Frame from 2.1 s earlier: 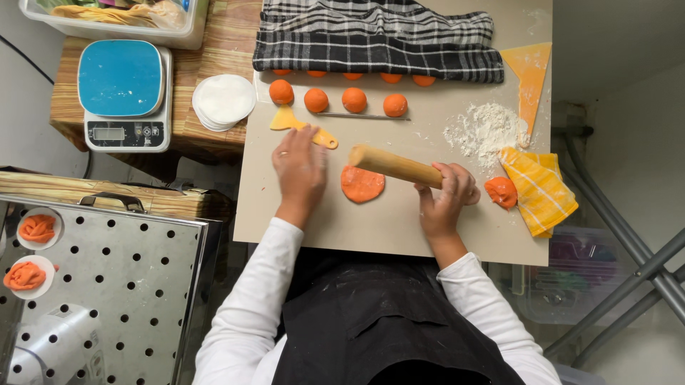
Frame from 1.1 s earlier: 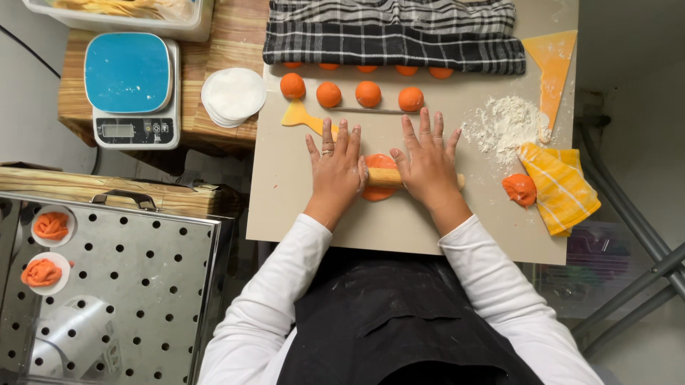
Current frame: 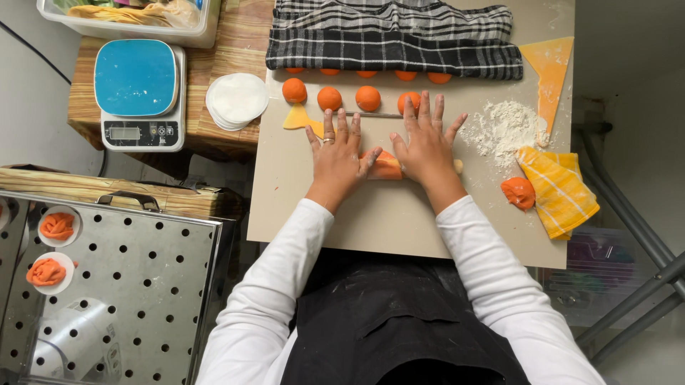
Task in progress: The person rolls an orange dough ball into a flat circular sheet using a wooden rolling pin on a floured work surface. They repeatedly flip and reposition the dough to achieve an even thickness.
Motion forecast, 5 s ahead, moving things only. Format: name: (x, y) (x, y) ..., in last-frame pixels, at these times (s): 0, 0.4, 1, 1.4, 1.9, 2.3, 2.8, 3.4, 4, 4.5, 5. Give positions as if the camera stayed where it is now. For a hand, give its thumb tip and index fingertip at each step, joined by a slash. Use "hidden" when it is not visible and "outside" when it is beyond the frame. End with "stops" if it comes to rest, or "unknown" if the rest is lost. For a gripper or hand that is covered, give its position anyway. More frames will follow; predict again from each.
wooden rolling pin: (398, 168) (394, 170) (394, 179) (395, 145) (422, 125) (422, 123) (423, 120) (402, 167) (394, 173) (395, 166) (395, 187)
flattened orange dough disc: (382, 166) (378, 167) (377, 168) (380, 180) (392, 178) (379, 184) (389, 182) stops
left hand: (380, 149)/(356, 117) (389, 182)/(394, 167) (383, 203)/(394, 194) (388, 206)/(395, 197) (397, 178)/(405, 173) (360, 186)/(354, 160) (381, 196)/(375, 163) (368, 159)/(370, 139) (362, 167)/(362, 139) (365, 159)/(359, 132) (373, 194)/(365, 160)
right hand: (394, 137)/(408, 100) (392, 146)/(406, 109) (407, 192)/(418, 164) (422, 150)/(423, 156) (446, 137)/(438, 153) (448, 136)/(441, 154) (449, 137)/(440, 150) (418, 177)/(429, 168) (401, 153)/(413, 129) (400, 146)/(416, 108) (404, 186)/(419, 152)

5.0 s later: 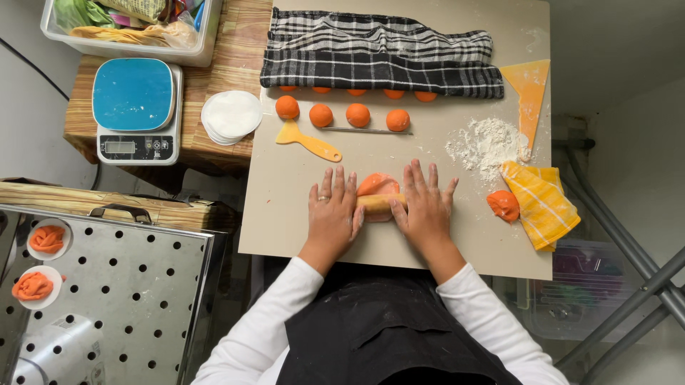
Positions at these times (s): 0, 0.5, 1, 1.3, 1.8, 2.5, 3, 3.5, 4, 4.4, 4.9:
wooden rolling pin: (383, 202) (381, 182) (381, 176) (382, 192) (386, 204) (379, 181) (384, 201) (412, 185) (415, 160) stops
flattened orange dough disc: (378, 198) (378, 198) (378, 198) (378, 198) (378, 198) (378, 198) (378, 198) (375, 198) (375, 191) (388, 181) (369, 195)
left hand: (362, 208)/(354, 176) (375, 176)/(350, 138) (374, 169)/(347, 132) (375, 200)/(352, 161) (379, 228)/(356, 185) (375, 175)/(349, 135) (372, 222)/(360, 180) (384, 237)/(382, 199) (395, 214)/(393, 203) (381, 181)/(393, 185) (361, 190)/(344, 174)
right hand: (392, 201)/(406, 168) (387, 166)/(402, 128) (387, 157)/(404, 119) (389, 184)/(402, 151) (391, 213)/(407, 180) (387, 164)/(403, 126) (388, 215)/(401, 184) (409, 205)/(432, 183) (415, 182)/(435, 161) stops

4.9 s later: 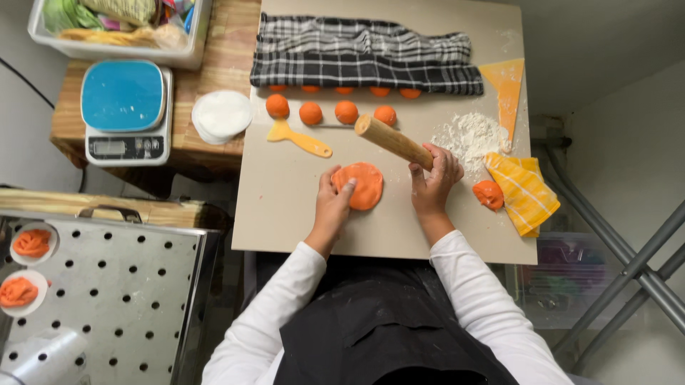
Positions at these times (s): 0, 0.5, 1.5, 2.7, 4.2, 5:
wooden rolling pin: (406, 148) (375, 181) (367, 161) (379, 201) (404, 190) (403, 189)
left hand: (352, 181)/(335, 167) (327, 165)/(313, 139) (359, 138)/(332, 103) (351, 179)/(360, 169) (355, 209)/(345, 169) (349, 169)/(347, 157)
right hand: (408, 170)/(425, 148) (368, 195)/(381, 167) (377, 142)/(382, 113) (387, 204)/(389, 193) (407, 194)/(428, 185) (405, 194)/(426, 183)

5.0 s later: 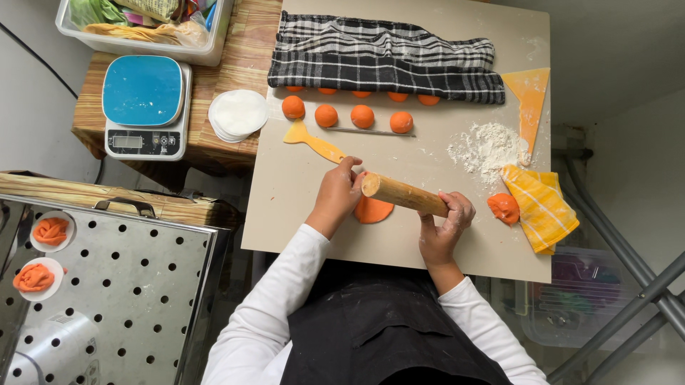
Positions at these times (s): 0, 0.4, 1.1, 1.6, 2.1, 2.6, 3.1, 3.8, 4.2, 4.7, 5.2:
wooden rolling pin: (417, 200) (416, 199) (416, 197) (416, 198) (390, 205) (383, 198) (374, 174) (380, 198) (383, 205) (386, 216) (377, 232)
flattened orange dough disc: (372, 205) (369, 184) (383, 207) (368, 207) (369, 193) (369, 193) (369, 193) (369, 193) (369, 193) (371, 204) (367, 207)
left hand: (362, 176)/(361, 164) (366, 177)/(361, 167) (375, 191)/(390, 173) (361, 193)/(358, 186) (296, 157)/(310, 146) (366, 176)/(347, 147) (365, 139)/(344, 119) (383, 208)/(362, 167) (371, 220)/(366, 176) (366, 192)/(347, 189) (362, 193)/(359, 184)
right hand: (418, 205)/(441, 195) (417, 205)/(440, 194) (417, 206)/(440, 194) (417, 206)/(440, 195) (395, 213)/(410, 198) (384, 206)/(402, 172) (380, 160)/(396, 127) (383, 210)/(400, 176) (381, 229)/(398, 194) (389, 224)/(397, 204) (389, 235)/(391, 223)

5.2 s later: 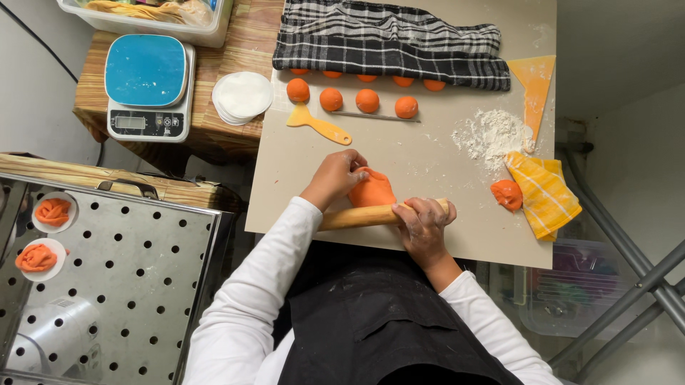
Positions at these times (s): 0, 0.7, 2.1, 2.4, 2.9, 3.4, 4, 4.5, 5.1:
wooden rolling pin: (381, 215) (430, 188) (433, 176) (432, 175) (394, 189) (382, 157) (381, 170) (432, 194) (443, 192)
flattened orange dough disc: (371, 190) (385, 141) (375, 183) (379, 185) (374, 178) (374, 178) (374, 178) (375, 176) (379, 191)
left hand: (366, 177)/(364, 168) (382, 160)/(379, 150) (358, 188)/(345, 165) (366, 178)/(362, 170) (362, 184)/(352, 156) (368, 138)/(351, 105) (369, 177)/(357, 143) (372, 158)/(376, 138) (391, 169)/(393, 161)
right hand: (393, 218)/(395, 206) (439, 208)/(457, 191) (441, 200)/(459, 184) (439, 202)/(458, 184) (397, 201)/(403, 181) (387, 135)/(395, 103) (384, 177)/(394, 142) (446, 203)/(461, 190) (457, 204)/(475, 190)

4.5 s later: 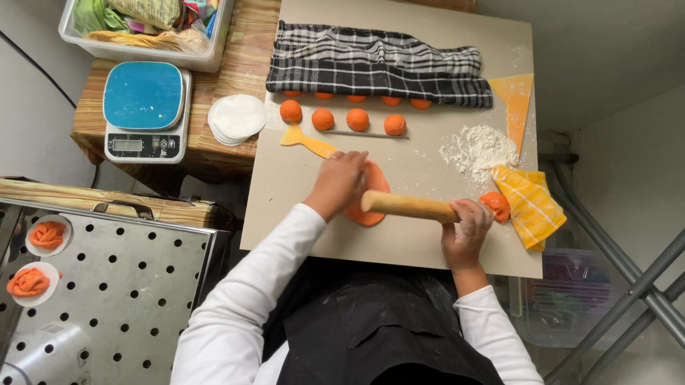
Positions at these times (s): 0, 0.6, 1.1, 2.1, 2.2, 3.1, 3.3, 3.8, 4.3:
wooden rolling pin: (423, 209) (433, 206) (454, 195) (445, 177) (442, 179) (443, 175) (444, 175) (428, 181) (384, 203)
flattened orange dough disc: (367, 192) (372, 207) (381, 197) (378, 194) (377, 194) (387, 199) (381, 193) (371, 185) (371, 185)
left hand: (364, 175)/(367, 156) (383, 186)/(384, 178) (347, 190)/(344, 167) (381, 209)/(383, 212) (384, 210)/(383, 214) (380, 185)/(379, 181) (378, 179)/(379, 170) (345, 181)/(347, 163) (358, 195)/(345, 168)
right hand: (437, 218)/(451, 204) (448, 217)/(464, 204) (461, 215)/(481, 198) (449, 201)/(468, 187) (446, 202)/(466, 187) (449, 201)/(468, 185) (447, 202)/(467, 185) (439, 201)/(458, 185) (389, 215)/(396, 189)

